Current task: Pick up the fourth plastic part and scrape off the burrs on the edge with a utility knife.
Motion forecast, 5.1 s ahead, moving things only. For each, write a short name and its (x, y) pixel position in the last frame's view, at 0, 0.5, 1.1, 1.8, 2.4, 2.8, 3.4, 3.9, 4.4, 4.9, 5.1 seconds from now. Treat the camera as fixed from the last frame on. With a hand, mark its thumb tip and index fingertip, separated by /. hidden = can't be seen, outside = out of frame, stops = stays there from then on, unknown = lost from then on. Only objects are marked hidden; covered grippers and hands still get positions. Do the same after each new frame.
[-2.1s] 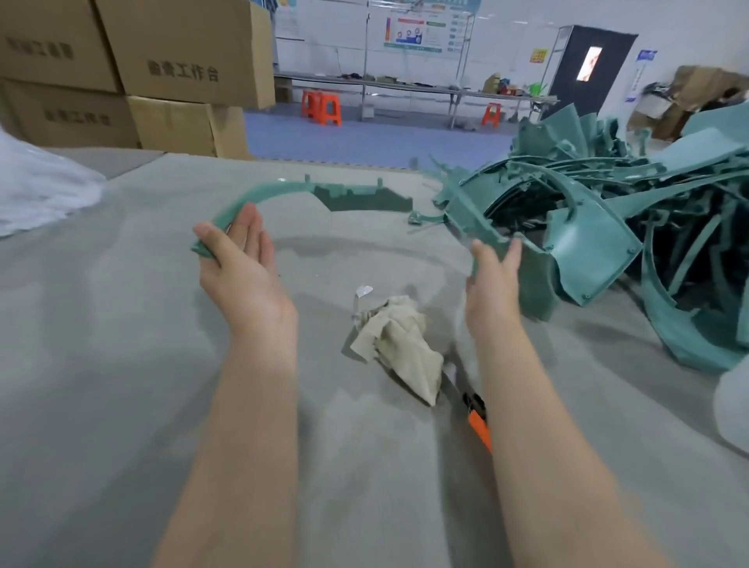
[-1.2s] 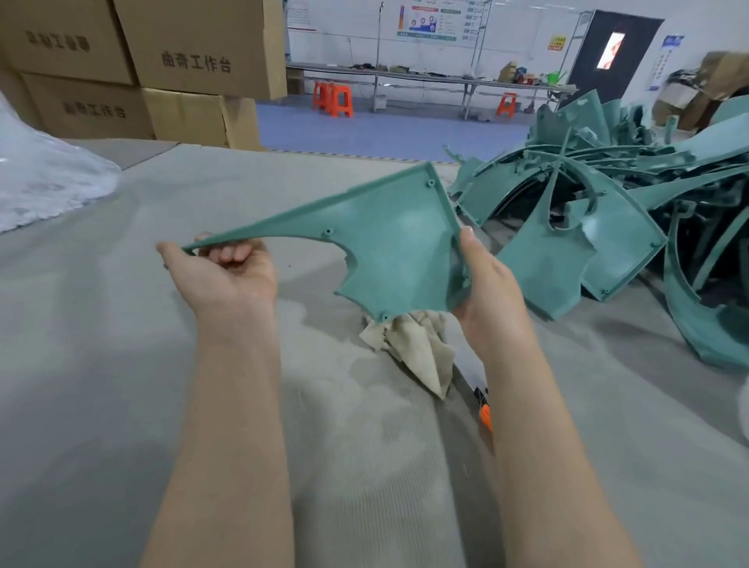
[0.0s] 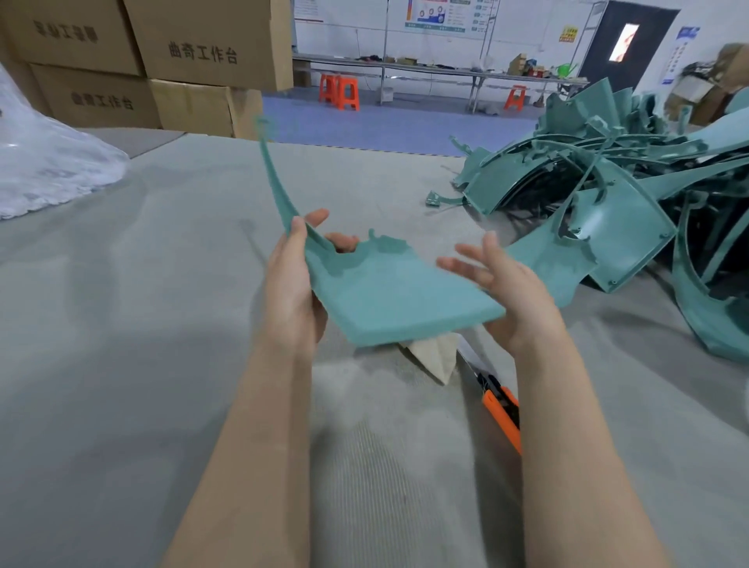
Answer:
green plastic fender part: (386, 290) (405, 231) (357, 225) (312, 221) (319, 233) (309, 212) (317, 229) (331, 213) (377, 263) (370, 248) (373, 251)
orange and black utility knife: (502, 411) (502, 411) (516, 422) (467, 336) (467, 324) (473, 305) (509, 322) (487, 261) (460, 296) (454, 299) (444, 299)
left hand: (302, 219)/(331, 214) (320, 203)/(394, 218) (345, 243)/(348, 240) (303, 247)/(306, 241) (309, 257)/(311, 252) (299, 233)/(301, 224) (307, 248)/(310, 243) (323, 241)/(324, 233) (361, 274)/(354, 272) (355, 255)/(360, 248) (358, 255)/(362, 245)
right hand: (480, 239)/(453, 250) (450, 238)/(444, 239) (475, 365)/(497, 371) (457, 297)/(457, 294) (452, 310)/(447, 279) (465, 252)/(448, 261) (494, 298)/(493, 293) (485, 245)/(505, 207) (452, 269)/(452, 249) (449, 265)/(446, 250) (436, 265)/(428, 249)

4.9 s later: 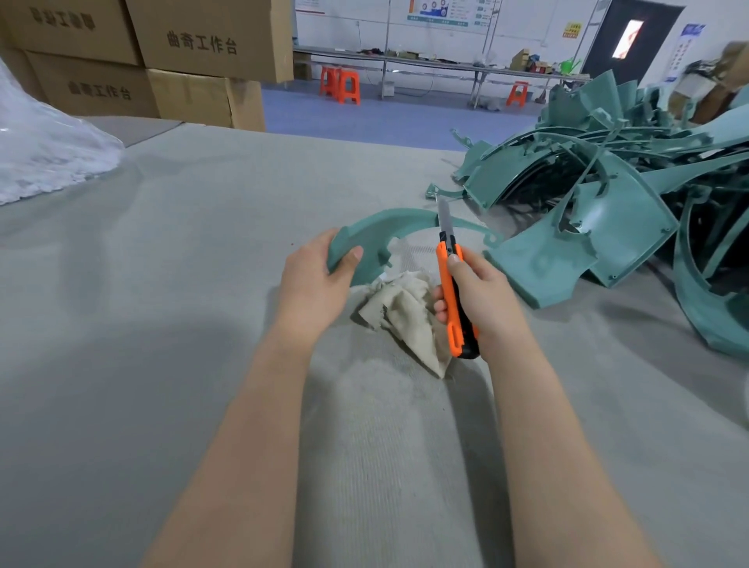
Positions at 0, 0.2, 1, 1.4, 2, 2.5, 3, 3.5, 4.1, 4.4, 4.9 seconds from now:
green plastic fender part: (369, 238) (372, 241) (367, 238) (368, 239) (373, 243) (374, 240) (354, 229) (355, 236) (364, 242) (371, 244) (361, 237)
orange and black utility knife: (454, 289) (444, 289) (432, 288) (438, 290) (446, 293) (459, 275) (413, 262) (404, 259) (422, 256) (451, 267) (411, 256)
left hand: (353, 245)/(359, 238) (357, 245)/(361, 235) (350, 243)/(355, 237) (353, 244)/(357, 239) (359, 247)/(364, 242) (358, 246)/(365, 242) (338, 240)/(348, 240) (341, 243)/(349, 237) (348, 250)/(358, 247) (350, 254)/(361, 254) (342, 246)/(348, 243)
right hand: (449, 256)/(446, 241) (436, 256)/(428, 240) (416, 254)/(404, 240) (419, 256)/(406, 242) (429, 260)/(411, 247) (453, 235)/(445, 227) (403, 257)/(390, 228) (405, 260)/(394, 238) (424, 255)/(421, 238) (448, 259)/(450, 248) (412, 255)/(405, 241)

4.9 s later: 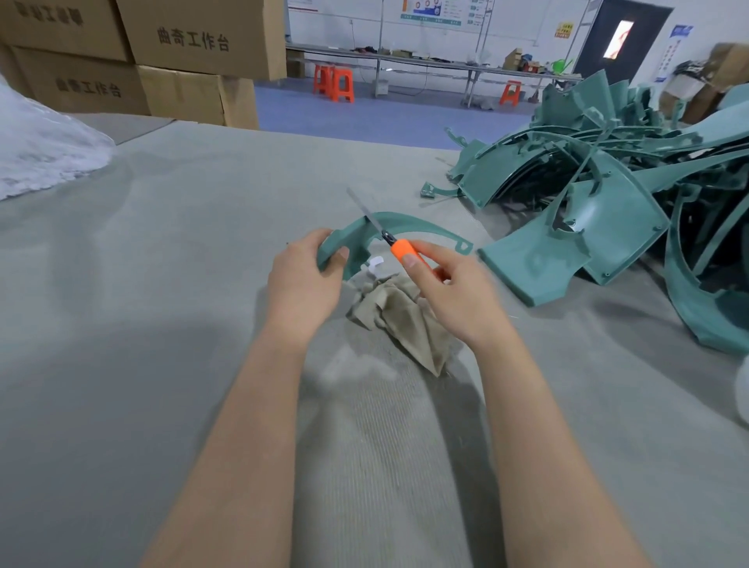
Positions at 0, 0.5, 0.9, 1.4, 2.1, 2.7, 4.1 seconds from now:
green plastic fender part: (357, 235) (363, 241) (360, 236) (370, 238) (371, 240) (370, 239) (378, 245)
orange and black utility knife: (407, 254) (429, 259) (460, 279) (443, 289) (434, 292) (437, 293) (469, 267)
left hand: (338, 245)/(344, 242) (345, 248)/(353, 249) (341, 246)/(350, 247) (353, 248)/(360, 241) (355, 246)/(360, 244) (354, 248)/(359, 244) (361, 251)/(368, 249)
right hand: (408, 253)/(401, 239) (424, 253)/(420, 242) (459, 240)/(443, 262) (443, 240)/(419, 267) (421, 241)/(395, 271) (422, 244)/(394, 272) (467, 220)/(452, 254)

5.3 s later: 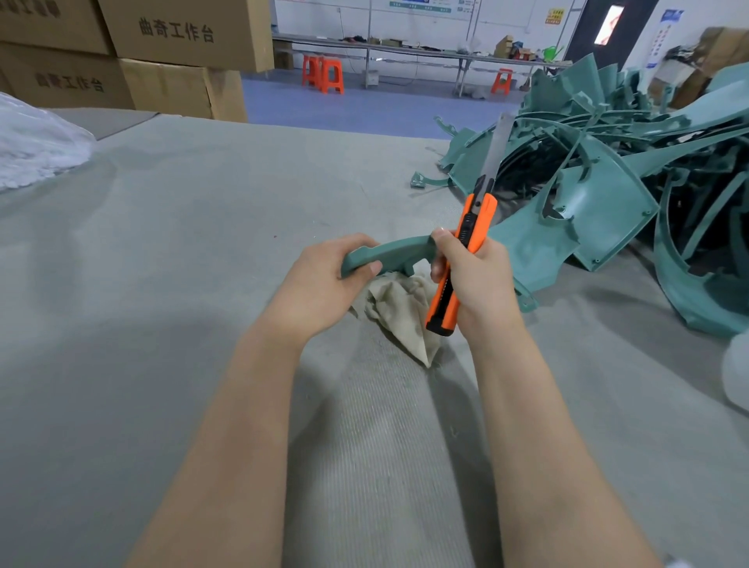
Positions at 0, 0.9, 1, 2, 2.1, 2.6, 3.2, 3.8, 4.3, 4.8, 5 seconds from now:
green plastic fender part: (396, 252) (380, 235) (374, 232) (367, 229) (367, 230) (357, 222) (350, 231) (361, 236) stops
orange and black utility knife: (466, 246) (477, 253) (459, 262) (441, 283) (442, 283) (439, 257) (409, 251) (440, 259) (416, 250) (437, 257) (460, 257)
left hand: (380, 259)/(391, 260) (361, 245)/(368, 240) (358, 243)/(366, 238) (352, 238)/(358, 232) (353, 241)/(361, 235) (338, 232)/(346, 226) (332, 239)/(340, 235) (340, 244)/(349, 240) stops
right hand: (438, 231)/(439, 253) (455, 226)/(457, 236) (455, 209)/(450, 231) (422, 230)/(402, 261) (421, 231)/(399, 262) (433, 205)/(418, 238) (397, 241)/(386, 235) (433, 246)/(428, 249) (407, 240)/(394, 245) (430, 246)/(423, 256) (444, 233)/(448, 273)

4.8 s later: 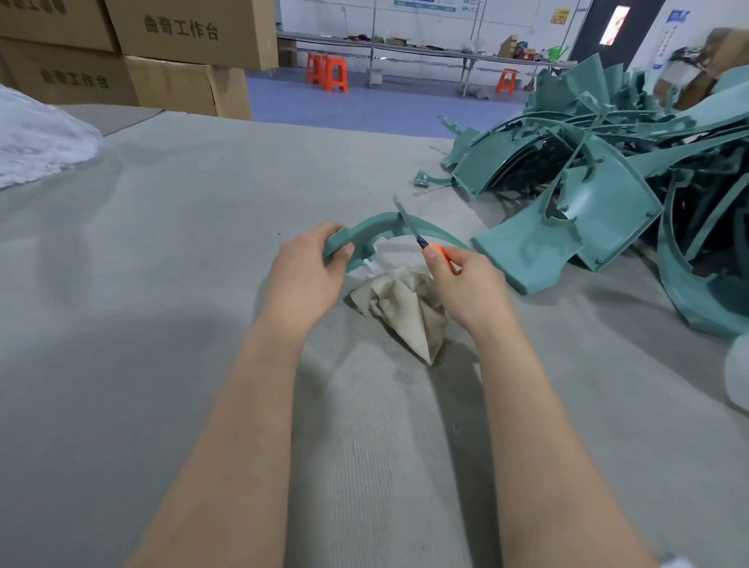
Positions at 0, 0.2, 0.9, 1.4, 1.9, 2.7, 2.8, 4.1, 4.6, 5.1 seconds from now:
green plastic fender part: (364, 234) (362, 233) (402, 249) (398, 246) (358, 218) (349, 223) (351, 225) (344, 221) (348, 224) (353, 219)
orange and black utility knife: (440, 255) (463, 255) (473, 246) (496, 231) (435, 262) (396, 253) (399, 253) (396, 254) (400, 257) (433, 260)
left hand: (344, 241)/(351, 236) (343, 240)/(351, 234) (383, 256)/(399, 250) (380, 251)/(394, 247) (339, 228)/(349, 219) (332, 229)/(340, 229) (334, 229)/(344, 227) (324, 229)/(333, 225) (331, 231)/(339, 230) (333, 227)/(344, 221)
right hand: (433, 244)/(427, 253) (447, 231)/(451, 271) (440, 226)/(436, 234) (479, 228)/(480, 250) (429, 212)/(412, 220) (390, 231)/(389, 267) (393, 231)/(388, 265) (381, 239)/(369, 223) (388, 244)/(374, 225) (418, 241)/(407, 225)

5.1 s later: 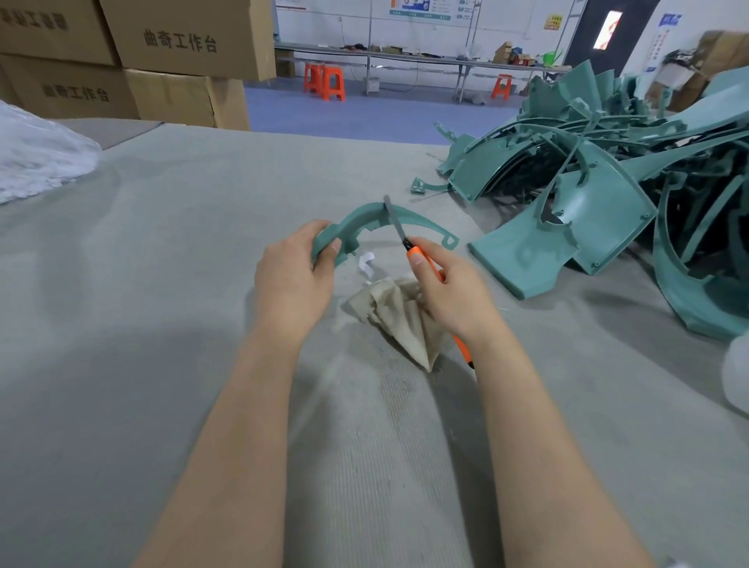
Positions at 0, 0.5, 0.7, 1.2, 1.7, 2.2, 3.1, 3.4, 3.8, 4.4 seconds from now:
green plastic fender part: (348, 228) (353, 235) (344, 230) (348, 231) (355, 228) (360, 230) (381, 231) (349, 221) (327, 230) (306, 231)
orange and black utility knife: (428, 267) (455, 268) (418, 255) (408, 261) (438, 265) (461, 301) (469, 263) (454, 256) (456, 257) (471, 279)
left hand: (329, 236)/(339, 231) (333, 241)/(344, 235) (325, 239)/(337, 238) (332, 240)/(339, 243) (338, 233)/(348, 223) (333, 241)/(351, 226) (352, 252)/(346, 192) (270, 209)/(348, 206) (331, 231)/(331, 233) (299, 239)/(297, 238)
right hand: (413, 248)/(402, 233) (446, 249)/(443, 236) (406, 231)/(397, 214) (392, 247)/(381, 229) (426, 245)/(417, 233) (451, 258)/(445, 255) (442, 234)/(468, 219) (423, 227)/(444, 214) (443, 207)/(445, 210) (491, 225)/(459, 249)

